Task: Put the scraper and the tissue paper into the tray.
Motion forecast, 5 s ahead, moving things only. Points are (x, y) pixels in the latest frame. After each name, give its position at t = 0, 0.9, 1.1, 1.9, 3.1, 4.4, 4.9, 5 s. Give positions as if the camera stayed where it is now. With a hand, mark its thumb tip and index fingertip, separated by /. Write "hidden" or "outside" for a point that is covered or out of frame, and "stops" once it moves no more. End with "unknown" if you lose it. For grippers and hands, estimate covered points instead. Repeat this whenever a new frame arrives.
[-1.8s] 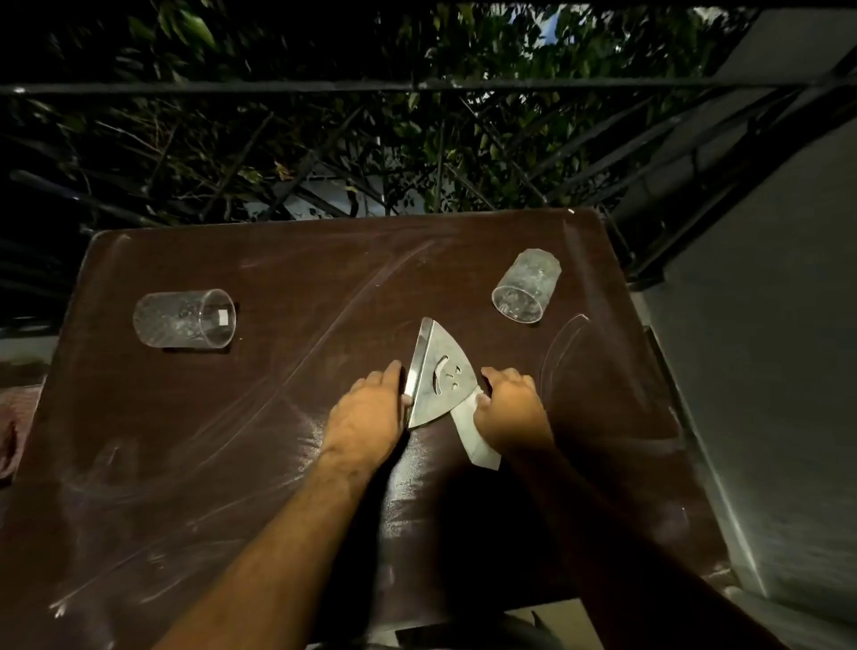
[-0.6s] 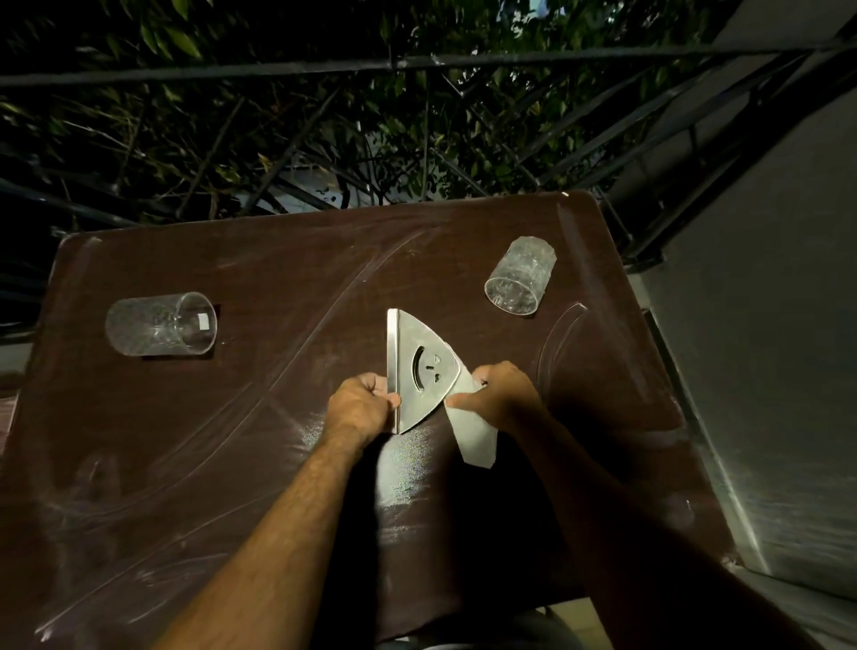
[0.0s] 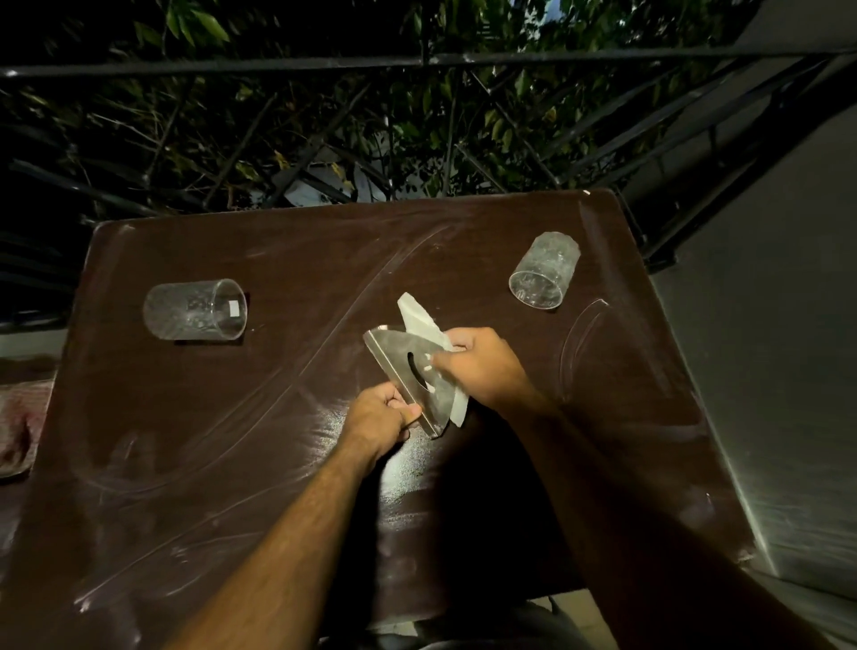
metal smiley-face holder (scraper): (412, 375) (369, 410) (380, 420) (386, 421) (112, 437) outside outside outside
white tissue paper: (435, 346) (381, 397) (384, 409) (398, 409) (139, 415) outside outside outside
left hand: (414, 412)/(412, 414) (348, 398)/(362, 392) (343, 400)/(356, 400) (335, 406)/(351, 384) (76, 444)/(96, 402) outside outside outside
right hand: (437, 361)/(430, 360) (411, 413)/(383, 405) (434, 431)/(403, 425) (450, 434)/(435, 391) (183, 429)/(163, 399) outside outside/(5, 492) outside/(8, 489)

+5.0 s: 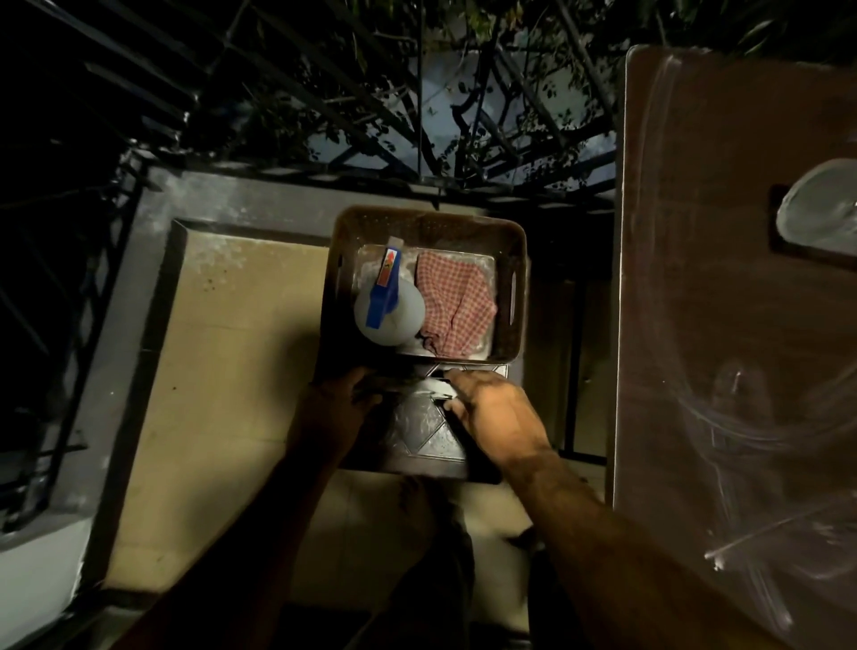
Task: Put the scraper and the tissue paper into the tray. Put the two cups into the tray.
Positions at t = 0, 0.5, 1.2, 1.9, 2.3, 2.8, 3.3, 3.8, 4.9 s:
clear glass cup with sticker: (822, 208) (822, 208) (822, 208) (822, 208) outside outside outside outside outside
left hand: (376, 397)/(367, 371) (370, 399)/(355, 362) (475, 364)/(438, 296) (853, 281)/outside outside outside outside outside outside
right hand: (451, 402)/(446, 371) (457, 403)/(456, 364) (785, 343)/(770, 303) outside outside outside outside outside outside

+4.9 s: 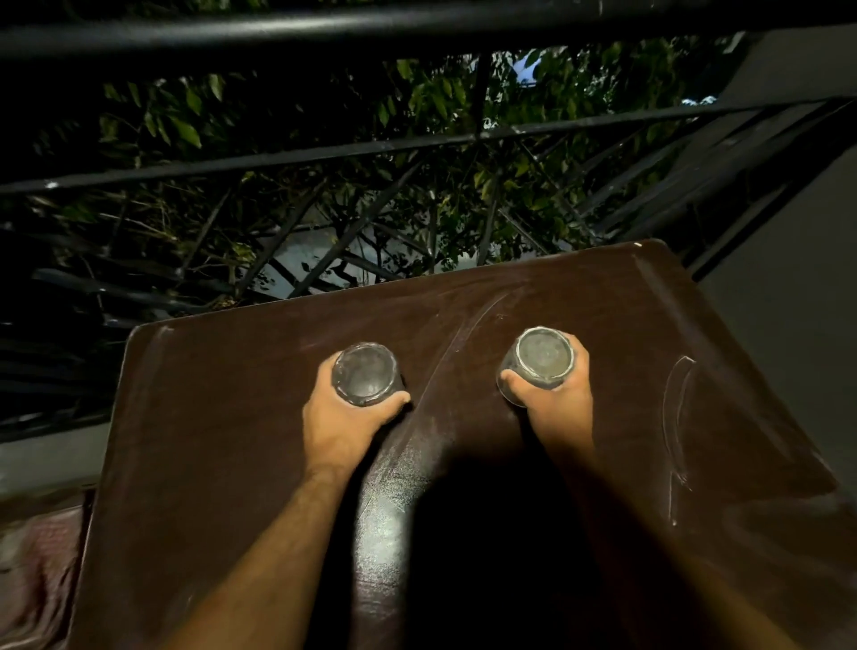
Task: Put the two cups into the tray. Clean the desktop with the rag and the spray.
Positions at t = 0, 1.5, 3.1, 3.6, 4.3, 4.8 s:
clear glass cup with sticker: (367, 377) outside outside stops
clear patterned glass cup: (538, 363) outside outside stops
red checkered rag: (50, 561) (50, 561) (50, 561) (57, 549) outside (299, 560)
left hand: (413, 402)/(351, 350) outside outside outside outside outside
right hand: (501, 378)/(546, 334) outside outside (5, 586)/(37, 539) outside (295, 564)/(290, 529)

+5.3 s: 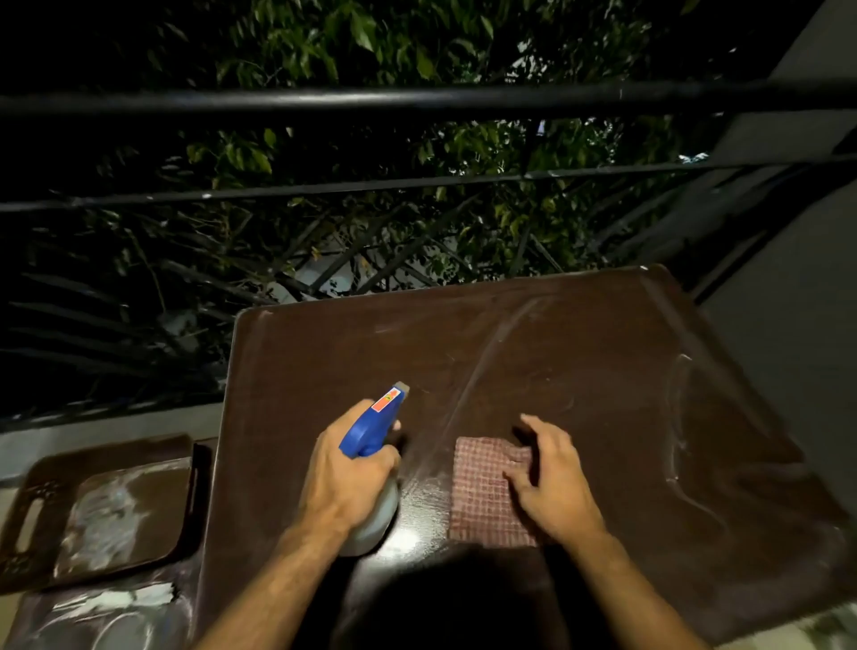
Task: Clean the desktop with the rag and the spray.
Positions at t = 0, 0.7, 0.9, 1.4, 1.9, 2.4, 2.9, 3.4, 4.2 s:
spray bottle with blue nozzle: (367, 478) (544, 351) (558, 343) (564, 339) (553, 339) (497, 354) (499, 352) (439, 370) (391, 386)
red checkered rag: (491, 490) (589, 435) (596, 435) (640, 314) (602, 350) (600, 313) (521, 350) (550, 311) (483, 324)
left hand: (390, 459)/(390, 432) (566, 321)/(559, 316) (580, 314)/(573, 311) (579, 310)/(567, 310) (558, 308)/(552, 308) (505, 319)/(499, 318) (518, 315)/(505, 317) (464, 324)/(445, 339) (415, 324)/(393, 354)
right hand: (515, 470)/(518, 421) (625, 446)/(628, 396) (642, 442)/(637, 397) (640, 301)/(651, 277) (621, 340)/(620, 313) (588, 300)/(602, 282) (521, 345)/(513, 332) (530, 296)/(546, 275) (458, 313)/(468, 286)

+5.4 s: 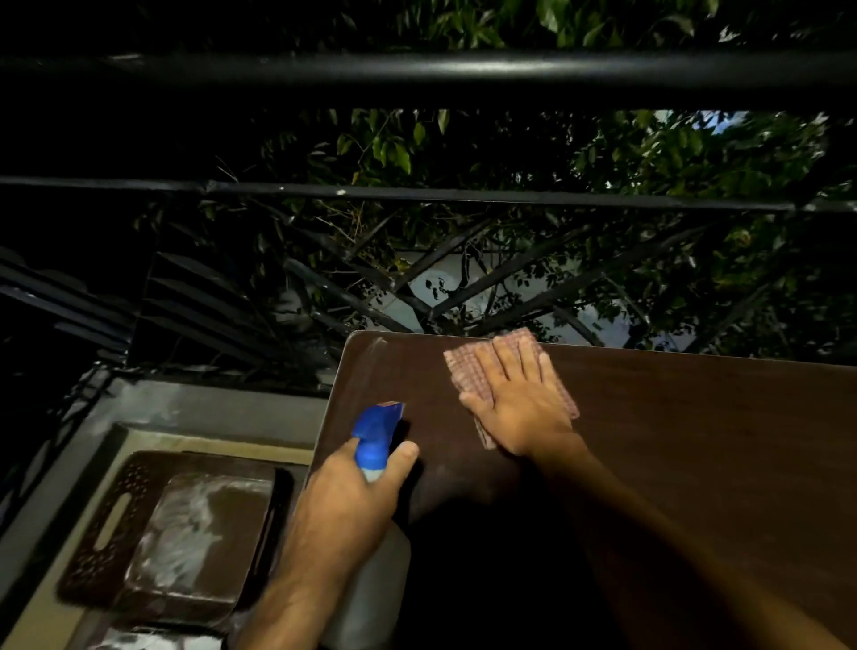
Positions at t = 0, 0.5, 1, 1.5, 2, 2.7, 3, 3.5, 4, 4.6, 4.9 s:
spray bottle with blue nozzle: (367, 543) (315, 550) (280, 567) (282, 599) (270, 598) (278, 521) (280, 523) (300, 464) (302, 523) (314, 588) outside
red checkered rag: (509, 386) (436, 427) (396, 371) (388, 366) (374, 460) (398, 391) (386, 388) (422, 467) (406, 399) (569, 505) (562, 550)
left hand: (408, 440)/(384, 471) (343, 451)/(337, 486) (318, 466)/(320, 468) (313, 501)/(305, 530) (296, 484)/(289, 503) (312, 410)/(296, 458) (310, 408)/(296, 450) (341, 366)/(322, 415) (338, 406)/(320, 454) (354, 447)/(334, 505) (318, 543)/(298, 612)
right hand: (464, 390)/(484, 343) (394, 454)/(405, 401) (355, 381)/(371, 339) (348, 375)/(363, 332) (349, 456)/(346, 430) (346, 374)/(382, 334) (335, 395)/(340, 357) (371, 498)/(366, 452) (355, 410)/(356, 369) (512, 498)/(520, 442) (494, 556)/(499, 487)

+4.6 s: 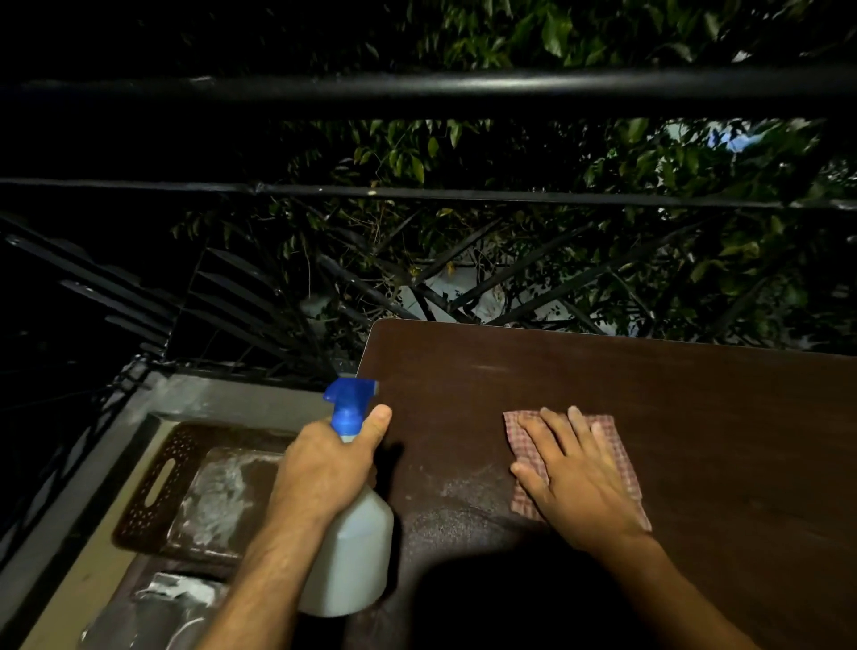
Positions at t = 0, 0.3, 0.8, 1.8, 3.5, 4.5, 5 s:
spray bottle with blue nozzle: (347, 513) (320, 606) outside outside outside outside outside
red checkered rag: (572, 468) (564, 505) (516, 455) (365, 629) hidden outside hidden
left hand: (383, 399)/(364, 450) (354, 467)/(335, 526) (300, 645)/outside outside outside outside outside
right hand: (520, 460)/(528, 414) (502, 507)/(509, 452) (466, 454)/(476, 413) outside/(300, 582) unknown

